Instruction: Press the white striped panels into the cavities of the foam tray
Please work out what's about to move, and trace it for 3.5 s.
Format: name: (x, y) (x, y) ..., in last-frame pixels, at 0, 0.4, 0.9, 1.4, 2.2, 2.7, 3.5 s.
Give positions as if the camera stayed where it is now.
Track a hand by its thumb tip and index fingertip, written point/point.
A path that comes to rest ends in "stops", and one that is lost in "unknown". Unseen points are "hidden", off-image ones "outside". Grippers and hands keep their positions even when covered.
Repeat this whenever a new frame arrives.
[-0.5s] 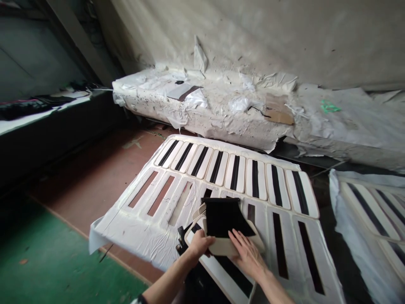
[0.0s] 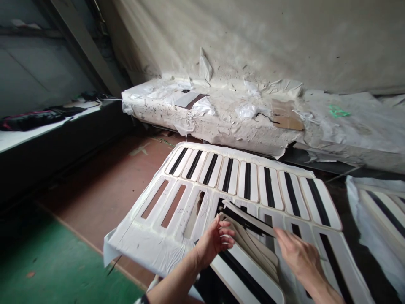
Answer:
white panel with black stripe: (251, 220) (202, 203) (153, 185) (145, 197) (150, 197) stops
left hand: (217, 217)/(228, 228) (150, 218)/(149, 226) (130, 195)/(135, 201) (141, 196)/(140, 203) (143, 199)/(140, 201) (143, 199)/(142, 198) (157, 204)/(165, 191)

